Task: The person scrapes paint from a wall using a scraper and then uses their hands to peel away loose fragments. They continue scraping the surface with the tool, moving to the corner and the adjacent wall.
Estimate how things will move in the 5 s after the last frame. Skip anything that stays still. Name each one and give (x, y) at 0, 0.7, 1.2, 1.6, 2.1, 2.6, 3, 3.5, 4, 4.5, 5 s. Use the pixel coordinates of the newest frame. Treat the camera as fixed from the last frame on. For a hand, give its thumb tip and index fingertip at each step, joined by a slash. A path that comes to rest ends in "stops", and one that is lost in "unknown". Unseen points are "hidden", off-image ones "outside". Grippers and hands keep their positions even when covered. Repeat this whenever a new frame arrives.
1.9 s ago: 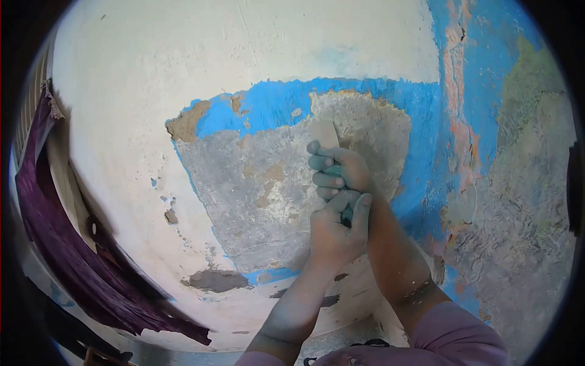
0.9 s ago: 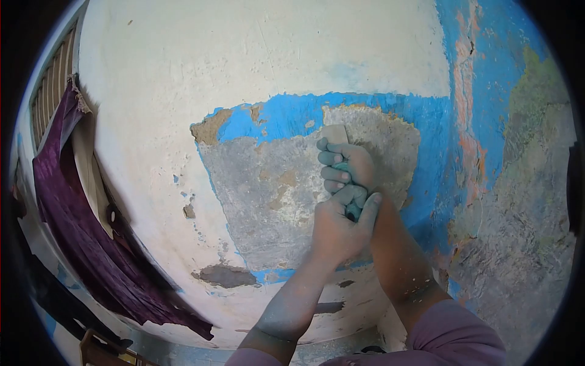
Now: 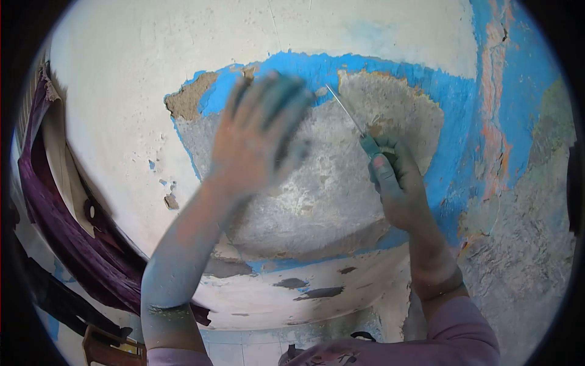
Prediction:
green-handled metal scraper: (367, 143) (353, 153) (361, 147) (366, 154) (361, 132) (362, 156) (383, 143) (372, 122) (382, 140) (367, 119) (378, 138)
left hand: (300, 141)/(308, 91) (299, 142)/(283, 83) (307, 145)/(299, 88) (304, 146)/(298, 89) (304, 145)/(299, 90) (304, 145)/(301, 95) unknown
right hand: (376, 161)/(371, 149) (354, 185)/(357, 148) (367, 180)/(365, 138) (371, 188)/(365, 151) (363, 162)/(365, 121) (372, 170)/(375, 133) (375, 161)/(369, 125) (377, 150)/(365, 109) (387, 171)/(384, 151) (372, 146)/(361, 105) (380, 169)/(367, 126)

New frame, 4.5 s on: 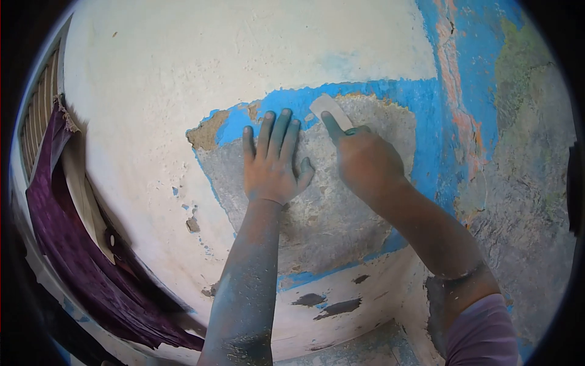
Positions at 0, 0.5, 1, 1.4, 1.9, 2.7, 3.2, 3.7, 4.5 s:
green-handled metal scraper: (346, 131) (357, 143) (350, 153) (349, 161) (317, 188) (318, 186) (314, 164) (310, 179) (342, 250)
left hand: (303, 160)/(294, 121) (302, 162)/(295, 122) (303, 161)/(296, 123) (304, 163)/(296, 124) (306, 173)/(301, 139) (327, 219)/(309, 199) (338, 199)/(334, 208) (334, 212)/(327, 228) (339, 285)/(329, 263)
right hand: (354, 150)/(340, 121) (363, 166)/(348, 136) (349, 163)/(339, 136) (352, 147)/(334, 156) (322, 172)/(313, 181) (317, 173)/(305, 172) (309, 145)/(296, 146) (303, 160)/(295, 162) (339, 256)/(335, 240)

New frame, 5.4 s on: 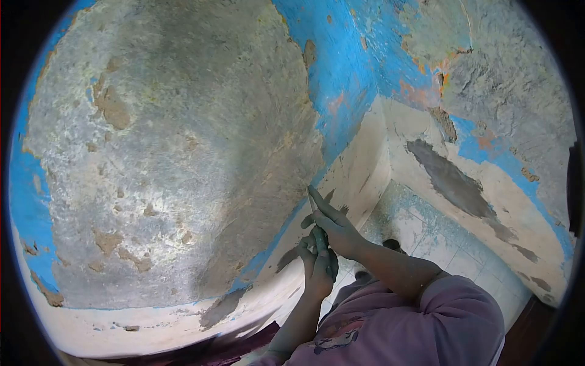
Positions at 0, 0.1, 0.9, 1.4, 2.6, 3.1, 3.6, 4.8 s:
green-handled metal scraper: (318, 229) (311, 230) (317, 194) (317, 194) (319, 185) (318, 202) (324, 185) (325, 186)
left hand: (323, 248)/(313, 233) (318, 242)/(302, 221) (319, 217)/(316, 194) (323, 215)/(321, 192) (314, 213)/(314, 190) (325, 216)/(321, 190) (327, 206)/(327, 182) (329, 212)/(330, 193)
right hand: (314, 215)/(310, 190) (306, 220)/(308, 191) (317, 188)/(319, 174) (313, 190)/(314, 175) (316, 178)/(319, 172) (316, 181)/(320, 160) (323, 173)/(324, 168) (324, 179)/(320, 179)

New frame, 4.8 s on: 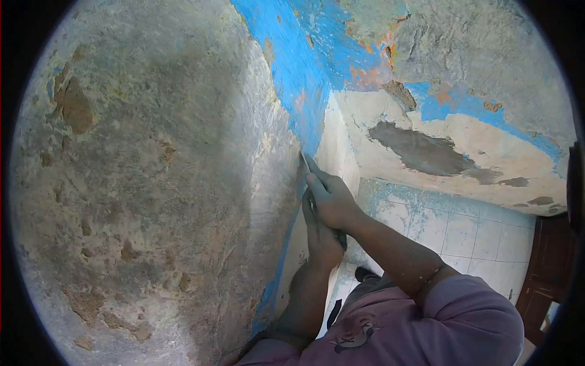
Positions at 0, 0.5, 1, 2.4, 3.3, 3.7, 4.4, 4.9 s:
green-handled metal scraper: (313, 188) (309, 185) (309, 206) (315, 199) (317, 189) (312, 179) (316, 164) (335, 215)
left hand: (327, 212)/(318, 196) (319, 212)/(314, 197) (317, 224)/(321, 209) (343, 216)/(324, 192) (332, 202)/(329, 183) (319, 208)/(321, 196) (322, 189)/(320, 173) (348, 241)/(325, 220)
right hand: (310, 179)/(304, 183) (308, 177)/(305, 177) (308, 198)/(304, 190) (308, 183)/(306, 169) (310, 181)/(307, 159) (307, 177)/(304, 154) (313, 158)/(313, 140) (339, 215)/(325, 214)

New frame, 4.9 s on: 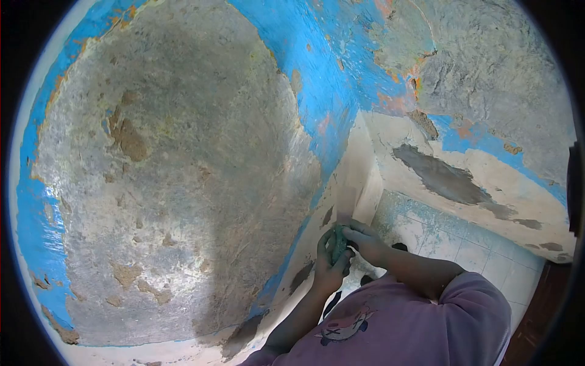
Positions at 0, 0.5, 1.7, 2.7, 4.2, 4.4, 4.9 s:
green-handled metal scraper: (341, 229) (328, 212) (325, 188) (331, 202) (324, 200) (326, 198) (328, 185)
left hand: (347, 253)/(332, 231) (345, 254)/(312, 224) (344, 235)/(321, 198) (333, 207)/(337, 193) (334, 193)/(335, 187) (337, 195)/(340, 188) (334, 182)/(339, 179)
right hand: (343, 229)/(332, 227) (327, 191)/(319, 211) (323, 176)/(334, 185) (349, 232)/(341, 202) (331, 235)/(328, 219) (333, 231)/(331, 217) (331, 214)/(330, 200)

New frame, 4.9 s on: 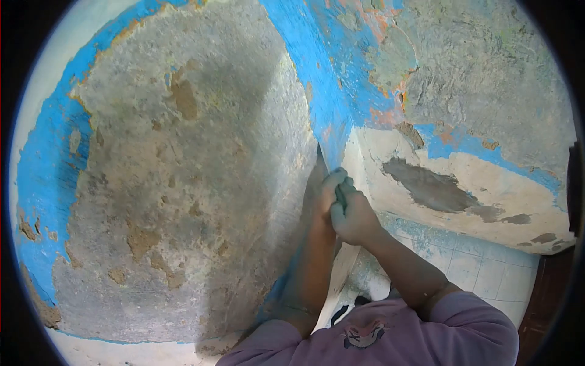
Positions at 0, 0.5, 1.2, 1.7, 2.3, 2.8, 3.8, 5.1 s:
green-handled metal scraper: (335, 181) (330, 182) (338, 182) (352, 196) (340, 215) (330, 229) (325, 233) (331, 216)
left hand: (340, 177)/(344, 176) (340, 182)/(342, 180) (343, 176)/(342, 174) (361, 187)/(359, 184) (341, 219)/(356, 216) (328, 228)/(344, 227) (323, 240)/(341, 242) (331, 229)/(345, 234)
right hand: (339, 206)/(336, 195) (340, 212)/(337, 202) (349, 208)/(344, 196) (364, 223)/(354, 205) (350, 236)/(345, 210) (333, 245)/(331, 224) (335, 249)/(330, 228) (335, 238)/(333, 214)

